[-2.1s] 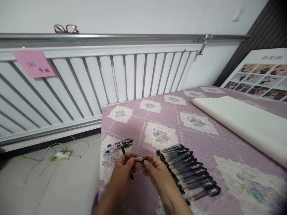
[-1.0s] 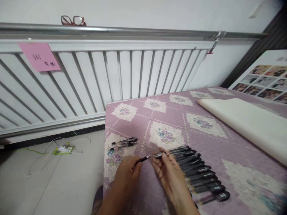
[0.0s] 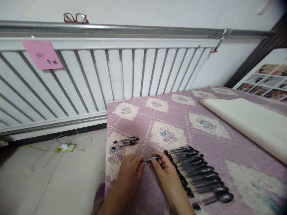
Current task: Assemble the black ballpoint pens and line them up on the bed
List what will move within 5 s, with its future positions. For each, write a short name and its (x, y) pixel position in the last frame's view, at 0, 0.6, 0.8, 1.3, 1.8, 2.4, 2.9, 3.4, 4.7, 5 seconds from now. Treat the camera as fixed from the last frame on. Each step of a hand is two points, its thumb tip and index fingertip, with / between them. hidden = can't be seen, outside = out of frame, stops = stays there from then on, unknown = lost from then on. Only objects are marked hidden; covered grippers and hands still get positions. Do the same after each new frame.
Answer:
black ballpoint pen: (143, 161) (143, 161) (143, 161) (149, 162) (159, 162) (181, 155) (184, 153) (186, 152) (180, 148) (178, 148)
black pen cap: (154, 158) (158, 158) (158, 158) (160, 159) (171, 159) (191, 153) (193, 152) (191, 151) (185, 147) (185, 146)
left hand: (142, 162)/(145, 157) (139, 162)/(143, 163) (139, 162)/(143, 163) (142, 165)/(145, 163) (144, 166)/(147, 163) (166, 157)/(167, 158) (178, 160)/(179, 160) (187, 174)/(185, 157) (184, 171)/(184, 157) (175, 162)/(175, 152)
right hand: (151, 158)/(152, 154) (155, 156)/(155, 153) (154, 156)/(154, 155) (157, 156)/(155, 154) (171, 155)/(168, 151) (231, 162)/(223, 158) (254, 172)/(242, 167) (206, 166)/(203, 155) (200, 164)/(196, 155) (197, 161)/(191, 153)

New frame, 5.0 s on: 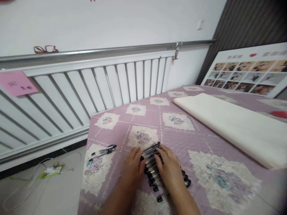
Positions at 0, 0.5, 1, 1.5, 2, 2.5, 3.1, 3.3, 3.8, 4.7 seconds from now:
black ballpoint pen: (100, 156) (101, 155) (104, 158) (95, 154) (84, 152) (91, 157) (104, 165) (107, 165) stops
small silver pen tip: hidden hidden hidden hidden hidden (112, 152) (119, 159) (121, 159) (115, 162) (116, 163)
left hand: (142, 160)/(143, 151) (100, 157)/(101, 154) (102, 159)/(103, 160) (93, 156)/(96, 153) (82, 155)/(86, 152) (88, 158)/(94, 157) (102, 166)/(109, 164) (104, 166)/(111, 164) (105, 166)/(113, 164) (105, 167)/(113, 163)
right hand: (157, 154)/(155, 148) (139, 156)/(137, 151) (128, 159)/(125, 155) (117, 160)/(115, 156) (113, 147)/(113, 147) (113, 152)/(114, 155) (116, 158)/(119, 158) (119, 158)/(120, 157) (115, 161)/(115, 160) (115, 163)/(116, 161)

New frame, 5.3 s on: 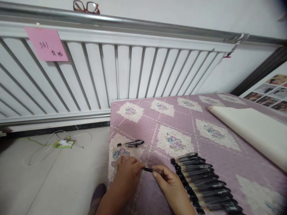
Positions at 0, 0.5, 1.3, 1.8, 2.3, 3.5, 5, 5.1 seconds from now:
black ballpoint pen: (142, 168) (143, 168) (142, 167) (142, 168) (142, 168) (142, 168) (129, 146) (129, 146)
left hand: (137, 167)/(147, 167) (139, 167)/(147, 167) (140, 167)/(146, 167) (140, 168)/(146, 168) (140, 167)/(146, 169) (140, 167)/(145, 169) (130, 149)/(132, 143) (130, 150)/(132, 144)
right hand: (153, 171)/(151, 169) (153, 171)/(151, 169) (154, 169)/(153, 171) (154, 168)/(154, 177) (154, 168)/(154, 176) (154, 169)/(152, 169) stops

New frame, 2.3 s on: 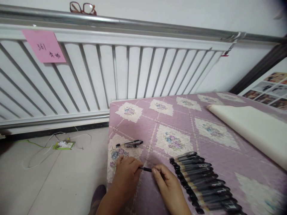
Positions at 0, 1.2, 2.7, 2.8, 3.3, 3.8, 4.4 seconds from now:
black ballpoint pen: (141, 168) (140, 168) (127, 147) (128, 147) (132, 158) (142, 166) (144, 165)
black pen cap: (132, 145) (132, 145) (132, 146) (132, 146) (134, 158) (162, 166) (165, 165)
small silver pen tip: (152, 170) (151, 170) hidden hidden (143, 153) (152, 162) (154, 165)
left hand: (138, 168)/(144, 169) (139, 168)/(144, 169) (128, 150)/(131, 143) (128, 150)/(131, 144) (135, 159)/(139, 157) (147, 168)/(150, 160) (145, 167)/(148, 164)
right hand: (152, 168)/(153, 176) (152, 169)/(150, 169) (153, 169)/(148, 169) (153, 169)/(149, 169) (153, 170)/(150, 168) (159, 165)/(157, 160) (164, 163)/(164, 155)

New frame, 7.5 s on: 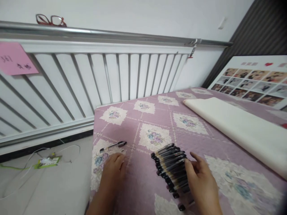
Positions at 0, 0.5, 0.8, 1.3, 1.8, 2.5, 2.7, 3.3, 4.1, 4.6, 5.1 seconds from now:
black ballpoint pen: (112, 146) (115, 144) (116, 149) (114, 155) (118, 163) (133, 167) (134, 168) (126, 164) (126, 167) stops
black pen cap: (122, 144) (122, 144) (124, 146) (125, 161) stops
small silver pen tip: hidden hidden hidden (120, 168) hidden hidden hidden (146, 163) (139, 167) (139, 168) (138, 170)
left hand: (123, 161)/(126, 155) (112, 148)/(112, 141) (112, 151)/(113, 150) (110, 157)/(114, 158) (117, 165)/(118, 167) (128, 172)/(132, 171) (129, 173)/(134, 174) (124, 164)/(128, 165) (125, 167)/(127, 167) stops
right hand: (185, 158)/(189, 152) (164, 162)/(161, 156) (156, 162)/(153, 157) (144, 165)/(140, 163) (138, 168)/(135, 166) (132, 171)/(131, 173) (133, 170)/(132, 173) (145, 162)/(145, 162) (137, 167)/(137, 166) (137, 168)/(136, 170) (136, 167)/(139, 181)

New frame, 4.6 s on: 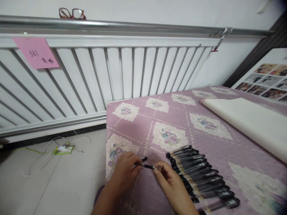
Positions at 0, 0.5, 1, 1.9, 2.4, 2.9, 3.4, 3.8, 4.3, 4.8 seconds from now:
black ballpoint pen: (142, 165) (143, 167) (142, 167) (142, 166) (141, 167) (142, 167) (138, 160) (145, 163) stops
black pen cap: (143, 159) (143, 159) (143, 159) (143, 159) (143, 159) (143, 159) (142, 160) (151, 161) (169, 164) (167, 165)
small silver pen tip: (155, 168) (155, 170) (154, 169) (154, 169) (153, 169) (153, 169) (149, 158) (157, 161) (157, 161) (156, 164)
left hand: (139, 165)/(142, 166) (140, 166)/(144, 167) (140, 166)/(143, 167) (140, 167)/(143, 167) (139, 166)/(142, 166) (140, 167)/(143, 167) (137, 161)/(139, 158) (142, 165)/(146, 162) (142, 161)/(147, 161) (142, 163)/(146, 164)
right hand: (154, 168)/(153, 170) (154, 167)/(156, 181) (154, 168)/(153, 172) (153, 167)/(153, 173) (153, 168)/(154, 178) (154, 167)/(155, 176) (155, 166)/(152, 169) (156, 166)/(153, 161) (166, 162)/(165, 157) (163, 164)/(163, 157)

